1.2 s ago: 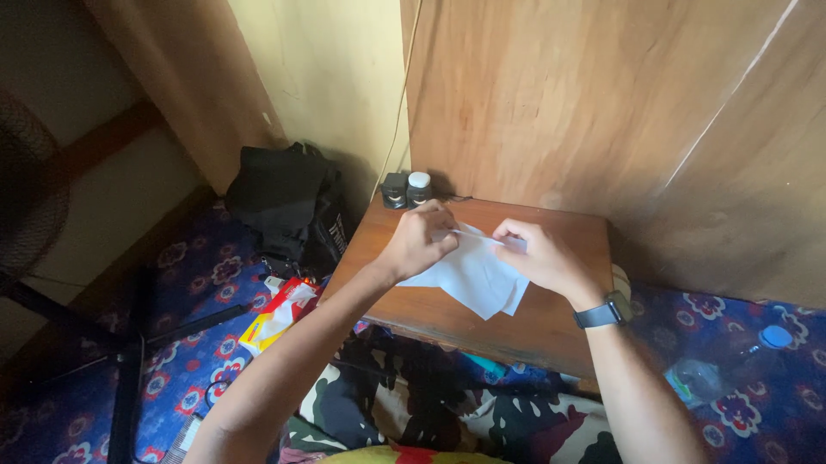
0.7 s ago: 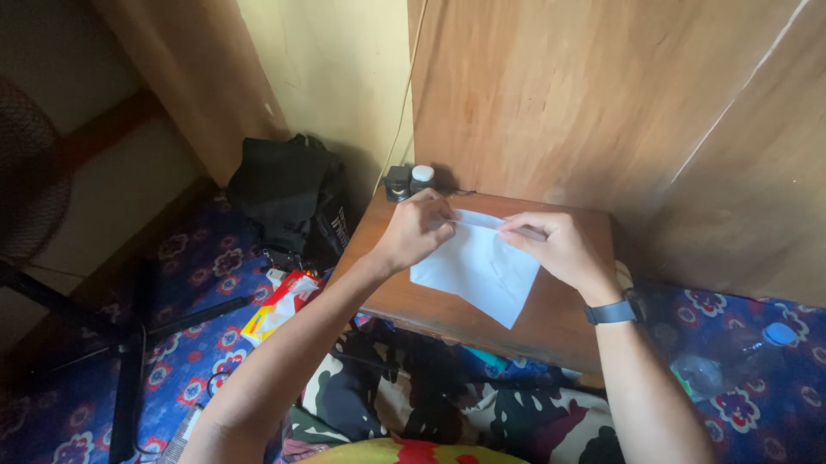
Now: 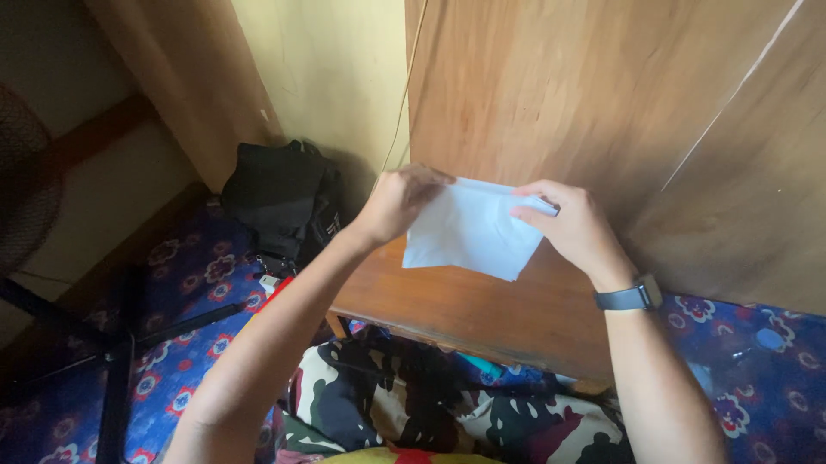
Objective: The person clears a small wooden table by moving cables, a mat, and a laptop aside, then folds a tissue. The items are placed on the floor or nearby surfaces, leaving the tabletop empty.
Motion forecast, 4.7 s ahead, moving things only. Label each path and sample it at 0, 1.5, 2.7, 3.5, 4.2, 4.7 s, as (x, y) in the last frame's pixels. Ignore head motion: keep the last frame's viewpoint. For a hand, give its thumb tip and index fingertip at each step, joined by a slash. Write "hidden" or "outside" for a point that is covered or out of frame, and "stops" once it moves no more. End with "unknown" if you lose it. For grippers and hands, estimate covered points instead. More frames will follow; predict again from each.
white tissue: (472, 229) (498, 235) (484, 246) (494, 231) (501, 223) (511, 225)
left hand: (441, 188)/(451, 180) (444, 219)/(452, 219) (458, 197)/(481, 165) (487, 221)/(496, 210) (477, 207)/(484, 216) (483, 205)/(489, 184)
right hand: (515, 210)/(519, 194) (548, 229)/(540, 231) (483, 236)/(482, 232) (522, 229)/(518, 220) (537, 216)/(540, 209) (534, 222)/(537, 214)

